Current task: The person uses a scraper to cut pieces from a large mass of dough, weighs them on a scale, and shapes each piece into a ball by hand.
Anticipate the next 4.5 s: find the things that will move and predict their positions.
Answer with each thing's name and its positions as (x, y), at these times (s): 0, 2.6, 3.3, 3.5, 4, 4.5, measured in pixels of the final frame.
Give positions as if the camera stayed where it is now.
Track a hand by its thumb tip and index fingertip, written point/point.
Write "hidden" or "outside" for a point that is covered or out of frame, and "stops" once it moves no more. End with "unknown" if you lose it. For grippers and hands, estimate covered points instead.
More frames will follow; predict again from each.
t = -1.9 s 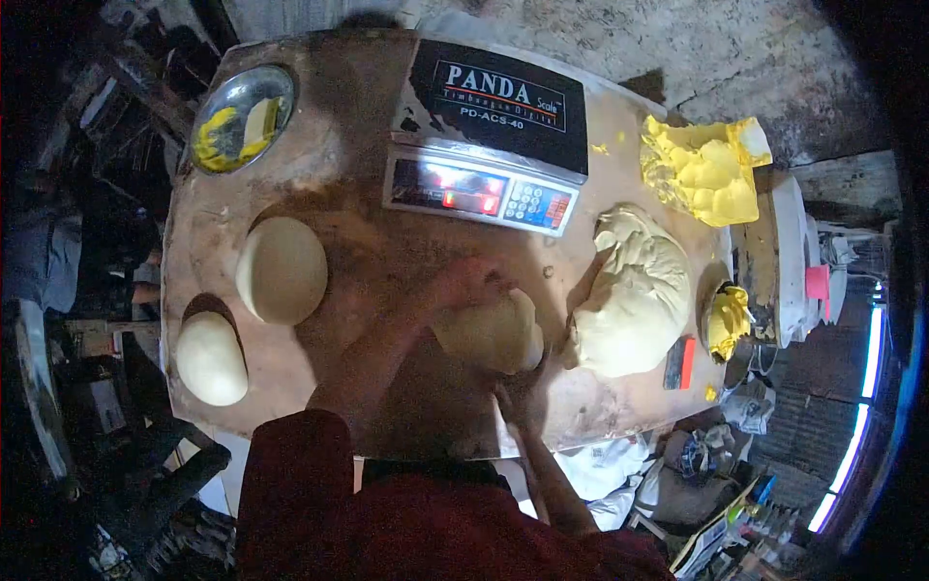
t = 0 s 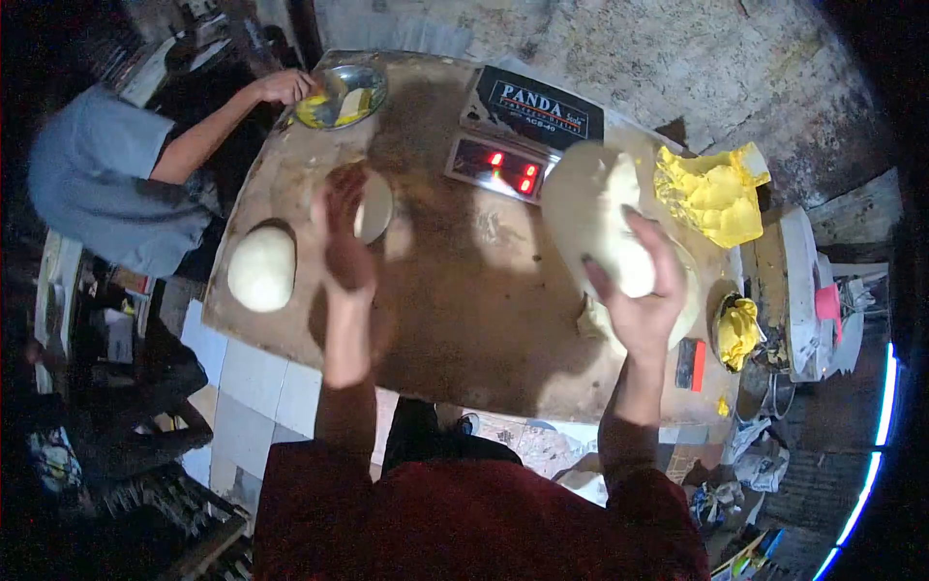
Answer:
round dough ball: (598, 221) (449, 321) (491, 344) (503, 323) (433, 272) (518, 369)
left hand: (350, 205)/(364, 180) (427, 272)/(436, 282) (485, 300)/(484, 306) (483, 265)/(481, 262) (376, 242)/(401, 238) (519, 337)/(516, 332)
right hand: (583, 265)/(609, 219) (479, 293)/(472, 294) (513, 300)/(502, 297) (541, 299)/(536, 292) (431, 217)/(429, 209) (544, 356)/(532, 348)

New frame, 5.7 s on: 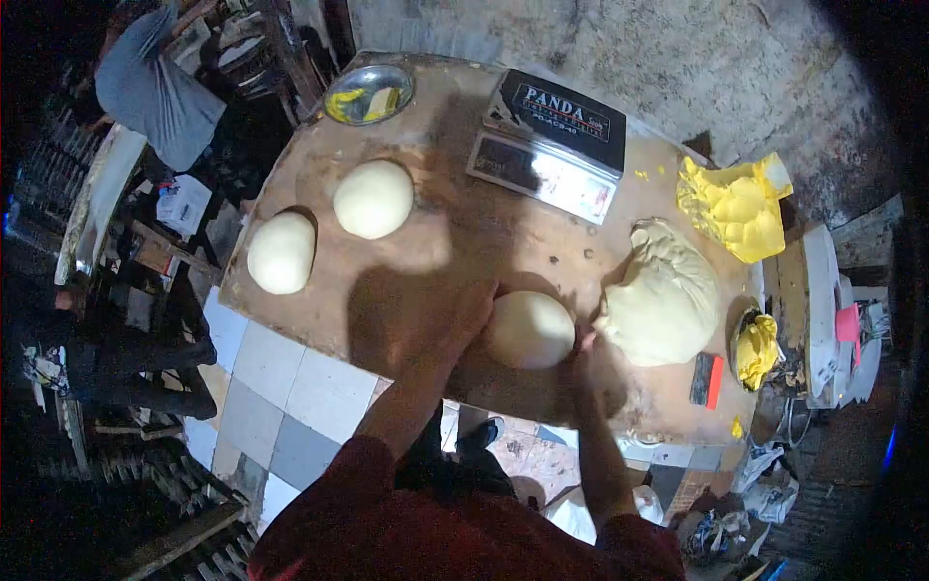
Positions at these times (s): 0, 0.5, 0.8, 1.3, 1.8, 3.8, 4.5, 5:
round dough ball: (528, 330) (367, 310) (375, 302) stops
red-handled dough scraper: (707, 379) (707, 379) (706, 377) (688, 387) (613, 287) (856, 220) (731, 436) (709, 467)
left hand: (498, 293)/(499, 286) (315, 308)/(334, 295) (352, 307)/(341, 295) (662, 275)/(642, 271) (613, 363)/(604, 359) (538, 94)/(544, 90) (680, 96)/(672, 81) (686, 362)/(675, 358)
right hand: (578, 334)/(563, 315) (551, 291)/(568, 274) (720, 376)/(731, 382) (708, 387)/(703, 387) (623, 291)/(626, 286) (839, 223)/(850, 224) (737, 442)/(740, 441) (720, 471)/(723, 467)

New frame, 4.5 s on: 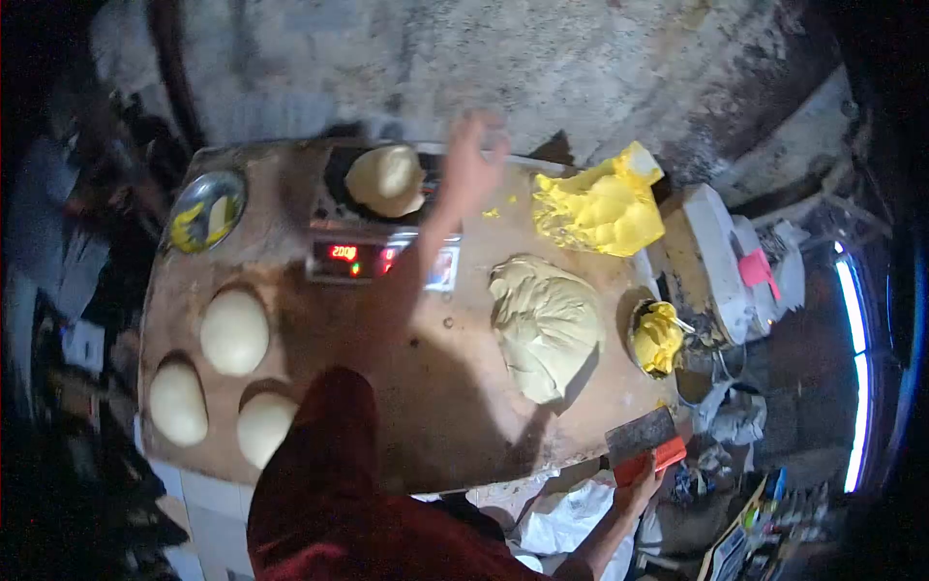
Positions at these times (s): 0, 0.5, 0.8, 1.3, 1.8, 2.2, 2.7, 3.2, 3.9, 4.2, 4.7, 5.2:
red-handled dough scraper: (646, 444) (647, 468) (644, 452) (497, 313) (566, 362) (621, 423) (603, 435) (494, 281) (593, 429) (605, 442) (523, 307) (500, 273)
left hand: (499, 154)/(489, 136) (580, 389)/(568, 388) (504, 442)/(497, 429) (404, 354)/(410, 348) (424, 173)/(416, 153) (488, 329)/(480, 319) (485, 370)/(480, 373) (383, 220)/(360, 206) (500, 312)/(502, 317) (503, 334)/(495, 334) (501, 326)/(498, 317) (448, 339)/(450, 342)
right hand: (652, 454)/(657, 448) (654, 466)/(656, 460) (644, 452)/(646, 447) (505, 329)/(505, 321) (579, 366)/(587, 358) (628, 423)/(633, 414) (600, 436)/(609, 426) (501, 293)/(511, 286) (597, 434)/(612, 421) (608, 443)/(620, 432) (539, 313)/(546, 308) (509, 275)/(515, 272)

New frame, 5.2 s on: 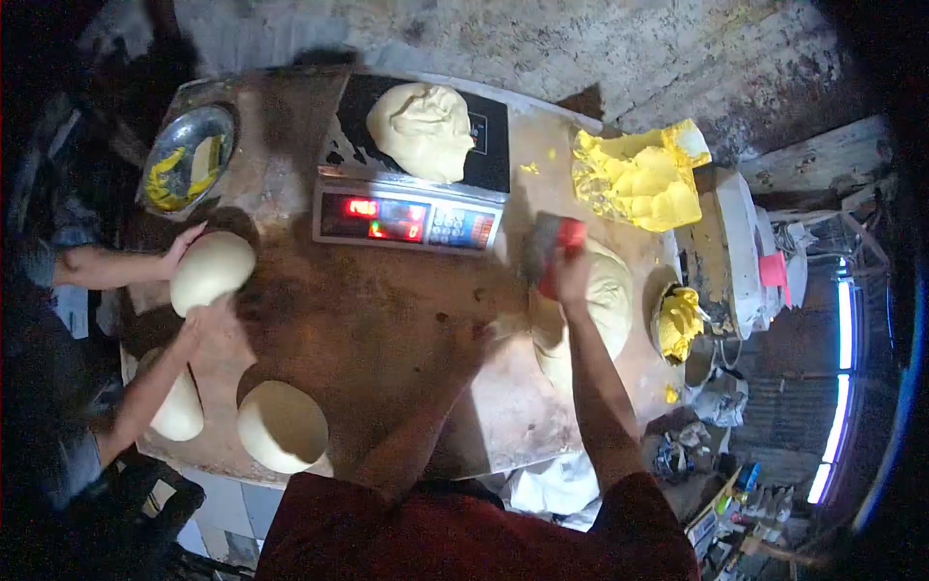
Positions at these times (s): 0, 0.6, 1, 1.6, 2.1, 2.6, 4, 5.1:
red-handled dough scraper: (556, 253) (640, 387) (641, 416) (600, 430) (516, 226) (629, 415) (606, 400) (573, 366)
left hand: (482, 316)/(483, 319) (497, 148)/(491, 133) (537, 426)/(540, 410) (447, 363)/(445, 351) (400, 128)/(387, 114) (551, 254)/(534, 234) outside/(720, 503) (443, 179)/(434, 166)
right hand: (559, 250)/(564, 247) (659, 389)/(665, 383) (655, 420)/(652, 414) (616, 428)/(605, 415) (534, 234)/(551, 209) (636, 417)/(653, 411) (617, 405)/(630, 390) (594, 368)/(602, 350)

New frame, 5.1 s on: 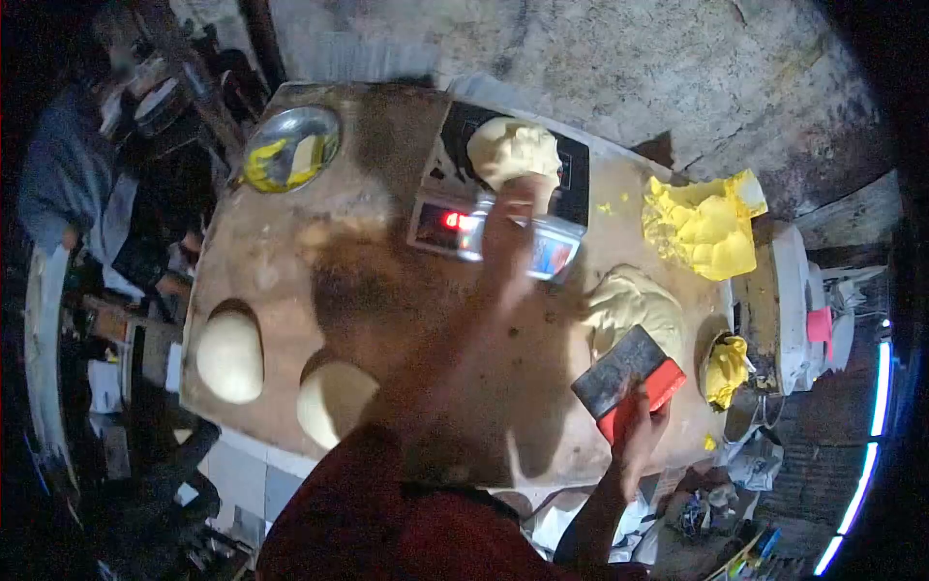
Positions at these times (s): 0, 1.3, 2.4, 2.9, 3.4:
red-handled dough scraper: (629, 382) (710, 465) (488, 157) (631, 173) (677, 457)
left hand: (542, 201)/(535, 190) (660, 391)/(658, 370) (466, 184)/(464, 180) (466, 197)/(467, 195) (384, 293)/(389, 277)
right hand: (647, 384)/(655, 372) (720, 469)/(718, 465) (490, 160)/(493, 135) (654, 177)/(661, 164) (685, 462)/(690, 456)

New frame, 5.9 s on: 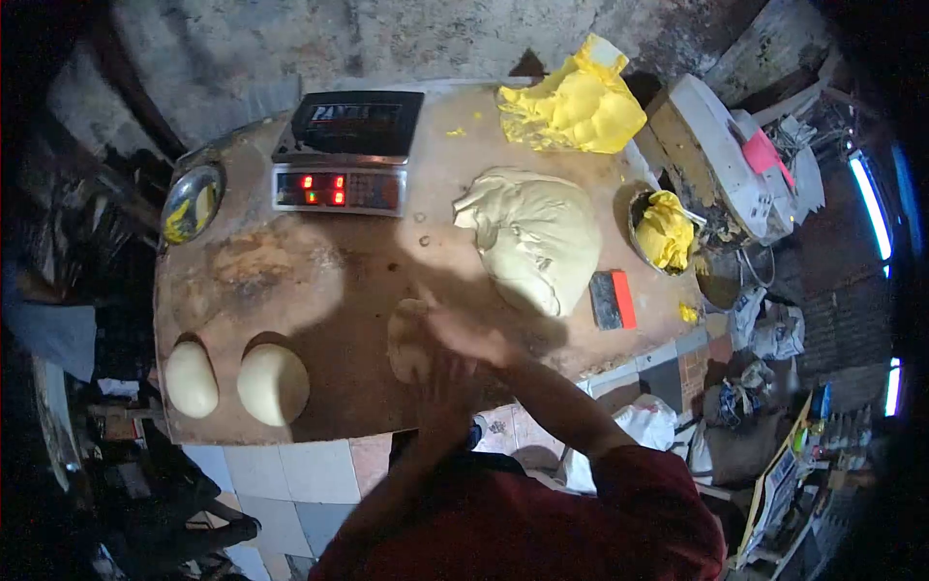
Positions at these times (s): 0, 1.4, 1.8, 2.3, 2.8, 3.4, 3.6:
portion of pale dough: (418, 341) (404, 299) (396, 268) (434, 297) (410, 322) (408, 352) (410, 385)
left hand: (471, 390)/(457, 363) (460, 344)/(452, 311) (408, 241)/(415, 226) (421, 335)/(414, 326) (394, 268)/(381, 252) (390, 374)/(359, 361) (407, 441)/(406, 414)
right hand: (423, 322)/(414, 306) (470, 338)/(471, 325) (413, 234)/(427, 218) (451, 331)/(446, 320) (461, 346)/(480, 321) (411, 407)/(402, 391) (416, 392)/(422, 391)

